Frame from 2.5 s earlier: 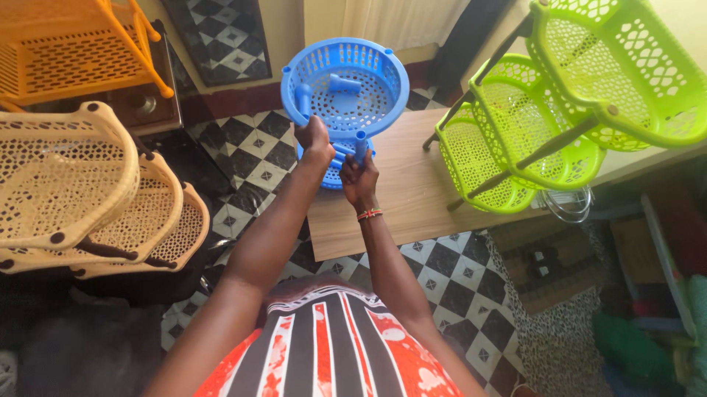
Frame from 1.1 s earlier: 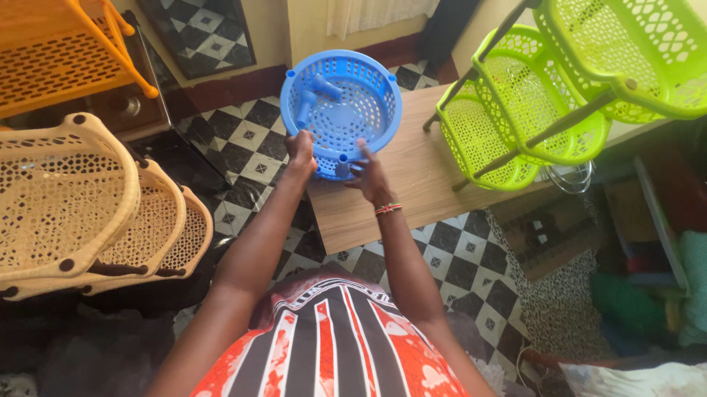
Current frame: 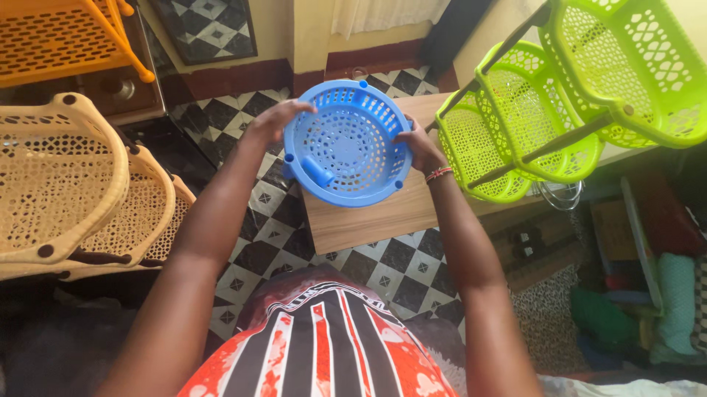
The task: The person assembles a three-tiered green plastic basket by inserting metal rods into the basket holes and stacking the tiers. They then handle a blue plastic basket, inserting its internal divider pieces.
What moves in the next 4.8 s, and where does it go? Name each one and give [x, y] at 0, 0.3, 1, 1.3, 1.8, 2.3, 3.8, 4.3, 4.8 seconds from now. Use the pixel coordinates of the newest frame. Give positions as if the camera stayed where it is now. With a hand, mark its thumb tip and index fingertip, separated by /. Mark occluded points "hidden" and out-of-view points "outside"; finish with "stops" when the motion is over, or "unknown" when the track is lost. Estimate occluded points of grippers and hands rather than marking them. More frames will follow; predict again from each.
round blue plastic basket: [348, 143] [359, 119] [367, 55] [368, 64] [362, 77] [337, 96] [346, 118] [369, 113] [343, 84]
short blue plastic leg: [321, 174] [323, 138] [391, 135] [387, 124] [378, 140] [361, 149] [310, 171] [314, 134] [286, 112]
short blue plastic leg: [312, 168] [317, 129] [318, 63] [321, 75] [318, 88] [300, 112] [412, 163] [372, 165] [366, 159]
left hand: [310, 109]/[313, 107] [288, 106]/[263, 97] [330, 78]/[321, 69] [334, 88]/[324, 77] [329, 106]/[308, 82] [316, 123]/[295, 106] [298, 98]/[312, 96] [291, 122]/[288, 129] [318, 118]/[297, 107]
right hand: [395, 138]/[394, 113] [405, 135]/[416, 121] [408, 135]/[398, 132] [401, 129]/[385, 123] [381, 129]/[365, 145] [387, 143]/[368, 146] [414, 143]/[410, 143] [384, 145]/[389, 141] [372, 148]/[373, 148]

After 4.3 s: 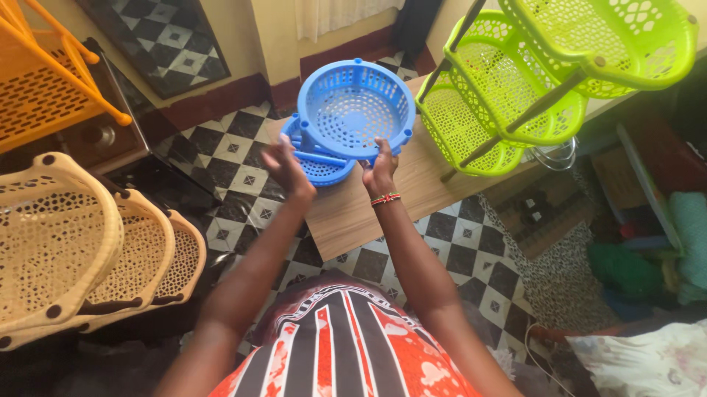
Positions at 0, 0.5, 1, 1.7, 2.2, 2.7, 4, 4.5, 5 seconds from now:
round blue plastic basket: [356, 110] [325, 87] [332, 103] [362, 117] [413, 165] stops
round blue plastic basket: [317, 158] [317, 158] [317, 158] [317, 158] [317, 158] [317, 158] [336, 132] stops
short blue plastic leg: [306, 140] [275, 124] hidden hidden hidden hidden hidden hidden hidden
short blue plastic leg: [368, 161] [361, 156] [373, 144] [385, 171] [396, 214] hidden hidden hidden hidden
long blue plastic rod: [335, 143] [335, 143] [335, 143] [335, 143] [335, 143] [335, 143] [335, 143] [323, 152] [332, 149]
left hand: [281, 133]/[279, 140] [307, 125]/[284, 117] [307, 132]/[302, 128] [331, 146]/[331, 144] [382, 158]/[377, 149] [389, 174]/[382, 144] [335, 155]/[327, 153] [327, 157]/[325, 167] [335, 153]/[335, 161]
right hand: [376, 139]/[381, 135] [365, 144]/[366, 144] [378, 146]/[379, 137] [396, 154]/[395, 150] [444, 182]/[452, 178] [435, 187]/[452, 177] [380, 160]/[381, 148] [338, 159]/[338, 150] [341, 156]/[343, 158]

